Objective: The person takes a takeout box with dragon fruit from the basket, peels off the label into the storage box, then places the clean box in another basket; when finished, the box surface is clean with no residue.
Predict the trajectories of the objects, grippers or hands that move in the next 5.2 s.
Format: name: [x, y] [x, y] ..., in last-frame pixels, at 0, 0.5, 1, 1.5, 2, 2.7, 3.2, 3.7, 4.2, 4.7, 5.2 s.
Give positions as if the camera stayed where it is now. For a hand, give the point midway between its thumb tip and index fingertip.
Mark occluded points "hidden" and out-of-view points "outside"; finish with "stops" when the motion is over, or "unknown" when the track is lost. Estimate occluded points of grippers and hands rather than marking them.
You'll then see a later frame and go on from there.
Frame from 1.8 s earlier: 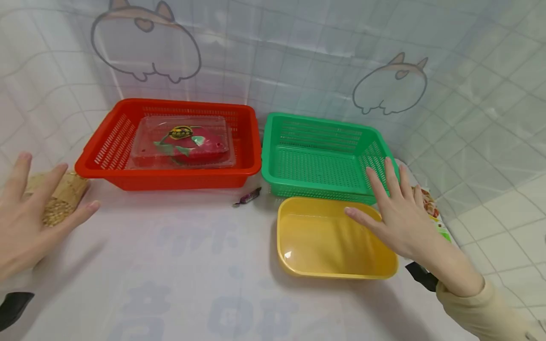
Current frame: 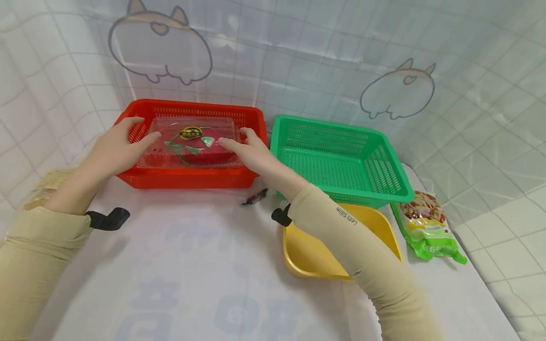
clear plastic box with dragon fruit: [191, 142] [191, 143] [190, 143] [191, 143] [192, 141] [190, 140] [186, 130] [185, 125] [183, 124] [178, 142] [179, 176]
black and yellow label sticker: [190, 134] [191, 133] [190, 134] [191, 134] [191, 133] [190, 130] [186, 118] [187, 111] [184, 108] [177, 129] [180, 168]
left hand: [137, 122] [146, 127] [147, 130] [151, 129] [152, 129] [150, 124] [142, 112] [134, 102] [126, 103] [111, 127] [112, 174]
right hand: [222, 133] [217, 132] [209, 131] [203, 130] [203, 131] [205, 129] [204, 118] [204, 111] [207, 108] [210, 127] [217, 165]

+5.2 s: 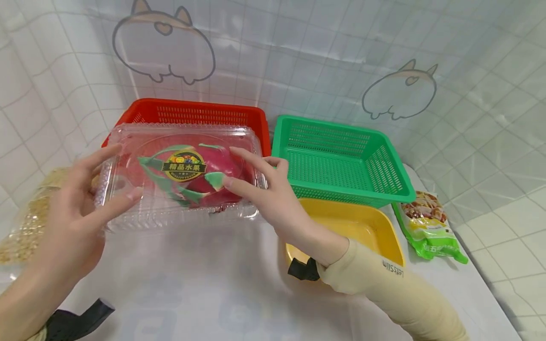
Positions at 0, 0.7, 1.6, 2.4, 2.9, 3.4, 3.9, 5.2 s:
clear plastic box with dragon fruit: [183, 173] [188, 223] [189, 237] stops
black and yellow label sticker: [183, 166] [188, 214] [190, 226] stops
left hand: [116, 171] [130, 214] [140, 219] [139, 221] stops
right hand: [220, 163] [223, 212] [221, 228] [221, 230] [195, 225] [185, 220] stops

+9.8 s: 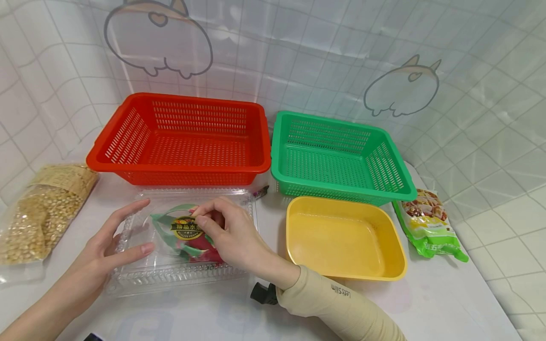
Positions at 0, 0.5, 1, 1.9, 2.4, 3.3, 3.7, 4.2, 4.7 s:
black and yellow label sticker: [188, 227] [187, 228] [187, 228] [188, 229] [188, 230] [195, 222] [211, 226] [256, 223] [292, 219]
right hand: [186, 222] [186, 223] [187, 223] [189, 223] [189, 223] [193, 211] [209, 214] [255, 215] [283, 217]

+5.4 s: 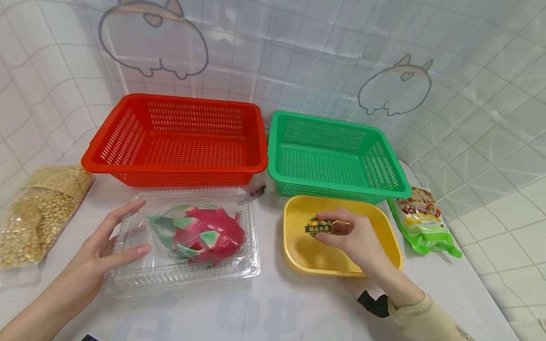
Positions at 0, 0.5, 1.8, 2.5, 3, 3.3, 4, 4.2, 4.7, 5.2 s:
black and yellow label sticker: [319, 226] [324, 236] [322, 240] stops
right hand: [308, 229] [315, 238] [311, 243] [321, 247] [325, 250] [327, 250] [332, 218] [324, 209] [263, 208] [236, 215]

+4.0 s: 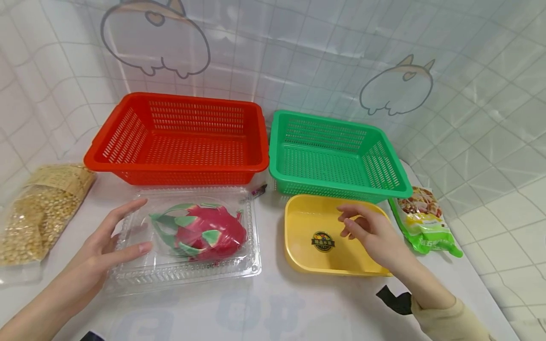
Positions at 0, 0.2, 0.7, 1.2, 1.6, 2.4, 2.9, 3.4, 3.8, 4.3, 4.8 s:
clear plastic box with dragon fruit: [186, 237] [186, 237] [186, 237] [186, 237] [186, 237] [185, 237] [185, 237] [187, 235] [189, 232] [199, 223] [212, 211]
left hand: [132, 220] [132, 220] [132, 220] [132, 221] [131, 219] [127, 220] [124, 220] [118, 220] [116, 219] [116, 216] [129, 204]
right hand: [334, 218] [326, 208] [264, 207] [238, 214] [228, 222] [227, 223] [230, 222] [236, 217] [239, 214] [249, 204] [267, 196]

